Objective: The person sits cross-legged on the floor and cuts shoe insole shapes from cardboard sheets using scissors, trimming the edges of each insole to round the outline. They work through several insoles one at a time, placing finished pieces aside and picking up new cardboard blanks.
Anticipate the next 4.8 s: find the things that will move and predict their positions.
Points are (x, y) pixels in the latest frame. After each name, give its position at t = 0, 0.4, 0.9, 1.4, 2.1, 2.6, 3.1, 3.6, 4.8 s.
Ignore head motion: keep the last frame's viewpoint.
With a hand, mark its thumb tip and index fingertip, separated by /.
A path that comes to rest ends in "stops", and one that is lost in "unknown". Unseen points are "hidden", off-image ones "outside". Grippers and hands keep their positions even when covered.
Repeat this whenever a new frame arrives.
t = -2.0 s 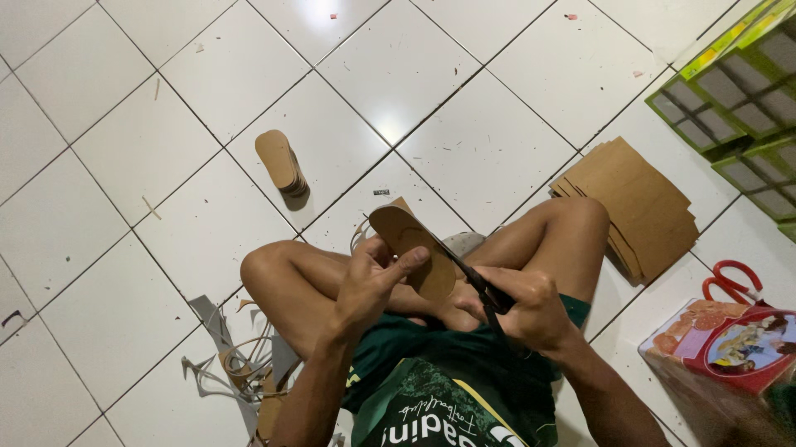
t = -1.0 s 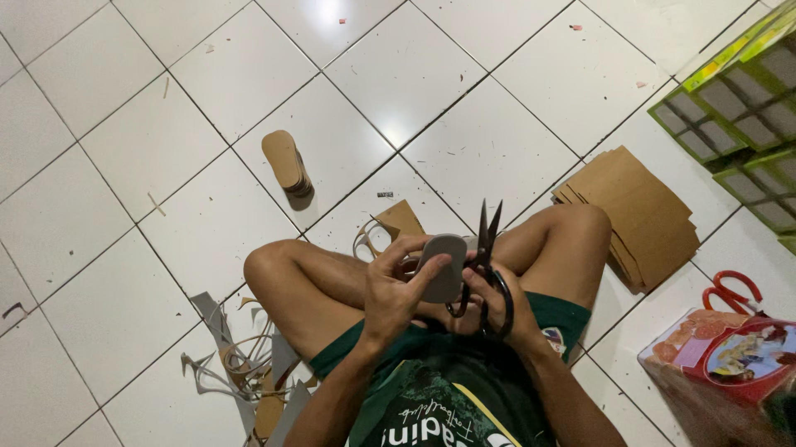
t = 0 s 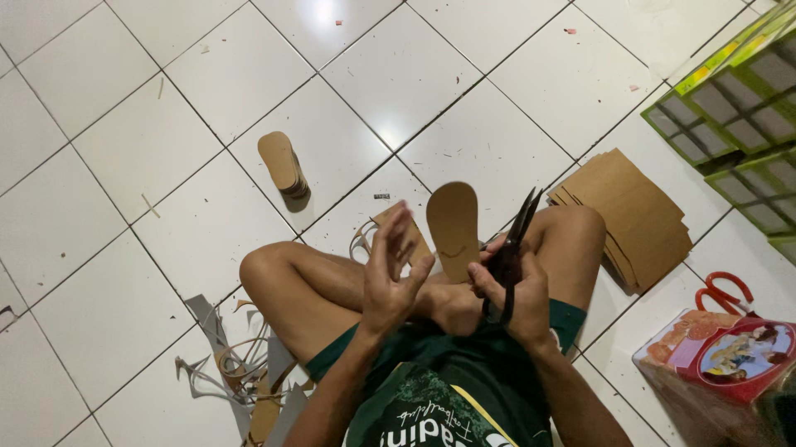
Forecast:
black scissors: (509, 251) (492, 259) (469, 280) (449, 281) (498, 276) (494, 232) (468, 266) (469, 270) (476, 273)
cut cardboard insole: (454, 231) (436, 242) (270, 160) (275, 155) stops
cardboard blank with trailing offcuts: (388, 220) (388, 220) (388, 220) (388, 220) (413, 222) (446, 204) (426, 175) (438, 186) (449, 206)
left hand: (431, 259)/(406, 214) (419, 239)/(420, 221) (260, 143)/(255, 140) (318, 154)/(244, 129) (421, 220)/(419, 217) (447, 242)/(440, 231) (419, 204)/(413, 182) (427, 216)/(419, 189) (438, 224)/(426, 195)
right hand: (475, 268)/(491, 251) (460, 278)/(473, 260) (449, 293)/(455, 281) (433, 297)/(439, 286) (473, 281)/(485, 272) (461, 241)/(477, 231) (455, 276)/(454, 253) (453, 279)/(451, 261) (458, 277)/(461, 284)

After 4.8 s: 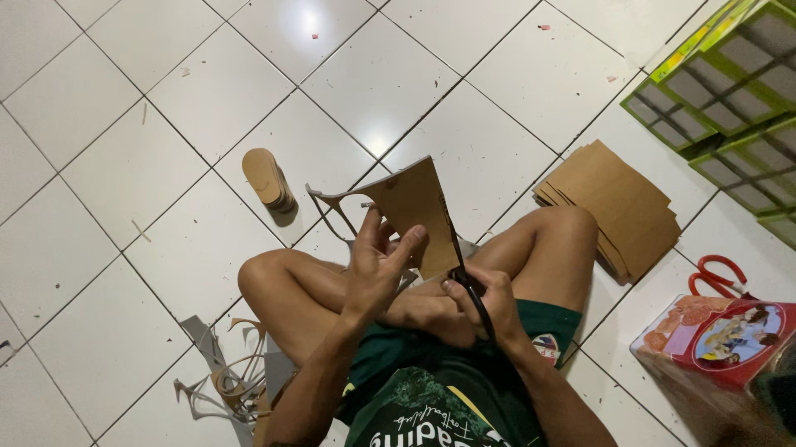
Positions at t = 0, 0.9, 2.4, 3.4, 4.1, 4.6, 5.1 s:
cardboard blank with trailing offcuts: (417, 214) (426, 229) (435, 245) (435, 265) (433, 270) (426, 271) (424, 252)
left hand: (420, 230)/(407, 202) (427, 234)/(416, 217) (431, 238)/(424, 219) (431, 242)/(430, 232) (438, 248)/(427, 200) (435, 249)/(417, 192) (425, 238)/(417, 199)
right hand: (446, 281)/(451, 287) (450, 284)/(451, 281) (463, 279)/(456, 260) (457, 280)/(457, 272) (456, 279)/(455, 269) (457, 284)/(456, 282) (457, 273)/(452, 268)

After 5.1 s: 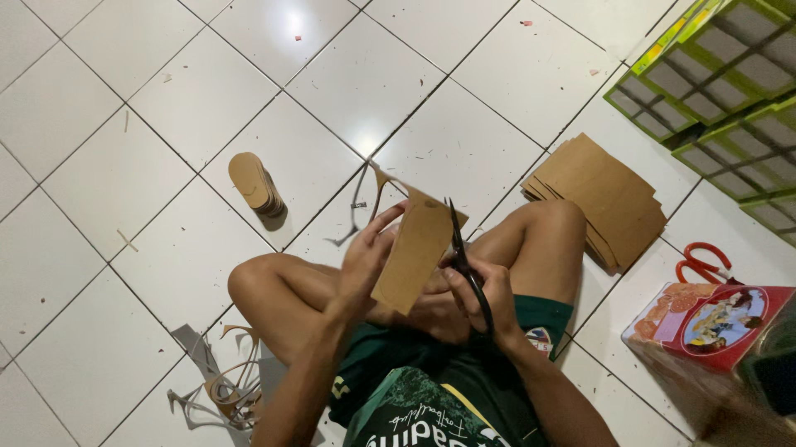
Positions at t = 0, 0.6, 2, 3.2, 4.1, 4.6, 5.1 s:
black scissors: (460, 258) (444, 248) (445, 255) (451, 255) (450, 256) (449, 256) (439, 252)
cardboard blank with trailing offcuts: (414, 251) (397, 243) (384, 240) (383, 230) (382, 230) (382, 214) (375, 215)
left hand: (414, 237)/(405, 198) (414, 235)/(417, 216) (413, 233)/(406, 210) (410, 235)/(409, 214) (409, 236)/(413, 230) (408, 222)/(410, 219) (401, 227)/(405, 224)
right hand: (448, 270)/(443, 266) (435, 259)/(432, 252) (429, 264)/(431, 259) (435, 265)/(434, 260) (439, 271)/(435, 261) (439, 269)/(431, 263) (427, 266)/(428, 263)

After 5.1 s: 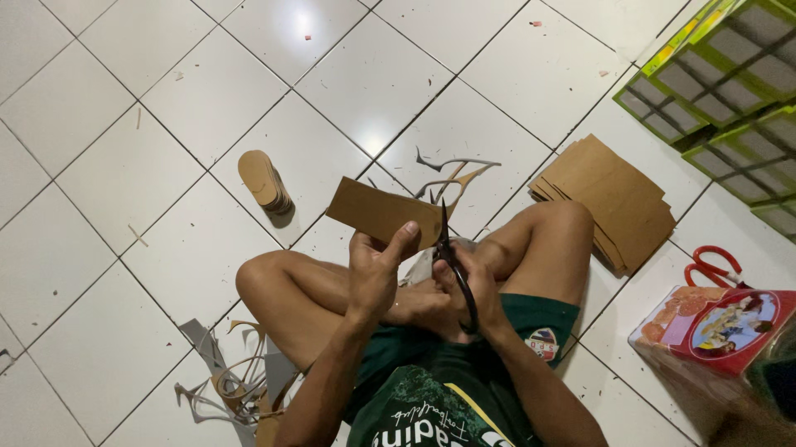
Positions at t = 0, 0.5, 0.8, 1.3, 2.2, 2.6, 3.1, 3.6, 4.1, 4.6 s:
black scissors: (446, 252) (451, 255) (450, 257) (452, 262) (451, 265) (453, 269) (454, 271) (458, 276) (455, 275) (464, 277)
cardboard blank with trailing offcuts: (384, 214) (389, 217) (389, 215) (391, 210) (401, 214) (403, 213) (413, 224) (417, 229) (421, 233) (431, 243)
left hand: (410, 226)/(413, 223) (416, 232)/(422, 231) (414, 233)/(419, 229) (414, 233)/(415, 228) (415, 233)/(409, 212) (415, 233)/(408, 214) (411, 233)/(408, 211) (416, 235)/(414, 213) (413, 225)/(414, 210) (426, 236)/(426, 219)
right hand: (435, 266)/(435, 263) (442, 266)/(442, 270) (442, 270)/(435, 261) (443, 277)/(438, 275) (441, 277)/(441, 278) (438, 282)/(441, 275) (441, 285)/(448, 294) (448, 287)/(446, 280) (446, 287)/(442, 271) (448, 283)/(443, 265)

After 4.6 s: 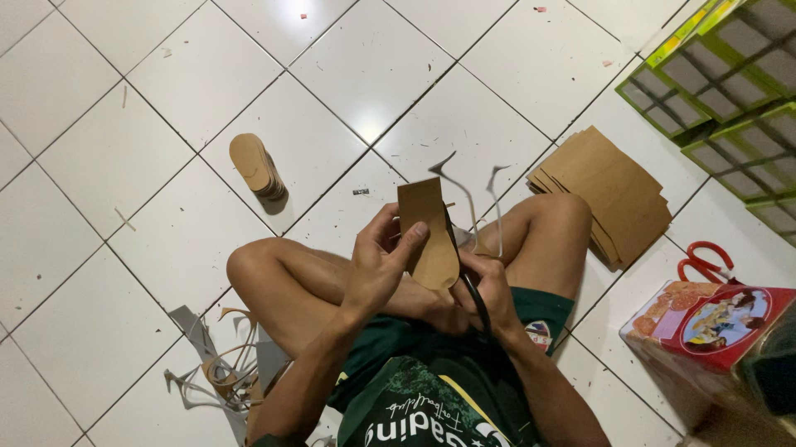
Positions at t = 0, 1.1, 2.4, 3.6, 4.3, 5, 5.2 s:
black scissors: (461, 268) (467, 260) (469, 261) (467, 268) (449, 240) stops
cardboard blank with trailing offcuts: (429, 233) (441, 255) (440, 272) (417, 270) (395, 224) (400, 236) (399, 235)
left hand: (424, 227)/(425, 209) (438, 232)/(435, 208) (443, 244)/(449, 230) (434, 245)/(440, 232) (415, 211)/(402, 189) (424, 229)/(408, 201) (423, 228)/(411, 200)
right hand: (444, 274)/(440, 256) (446, 272)/(445, 252) (457, 269)/(454, 264) (456, 279)/(452, 268) (437, 253)/(431, 236) (443, 249)/(439, 245) (442, 252)/(438, 246)

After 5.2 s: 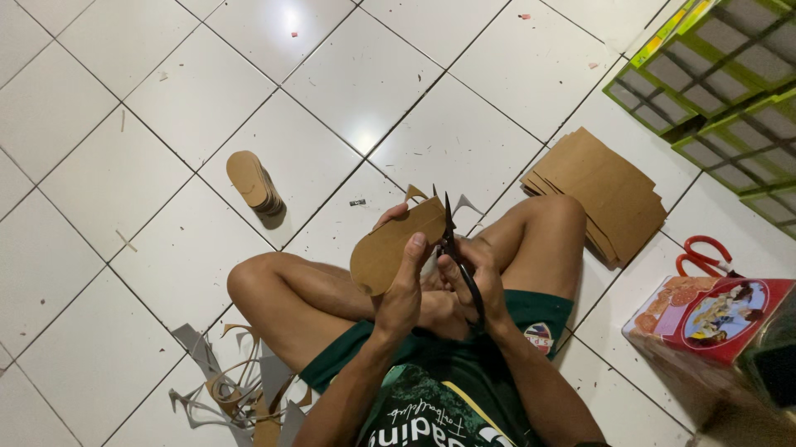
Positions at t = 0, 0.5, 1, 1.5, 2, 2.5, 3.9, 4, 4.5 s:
black scissors: (449, 246) (453, 250) (452, 248) (451, 249) (453, 253) (450, 248) (450, 264) stops
cardboard blank with trailing offcuts: (396, 245) (393, 243) (395, 238) (391, 239) (388, 231) (390, 229) (383, 209) stops
left hand: (419, 236)/(405, 210) (420, 236)/(410, 204) (419, 232)/(424, 223) (417, 236)/(421, 231) (414, 234)/(420, 226) (417, 234)/(422, 234) (410, 229)/(411, 224) stops
right hand: (439, 259)/(435, 254) (444, 264)/(437, 255) (440, 261)/(437, 252) (442, 263)/(437, 257) (442, 266)/(435, 258) (440, 261)/(443, 268) (438, 277)/(439, 279) stops

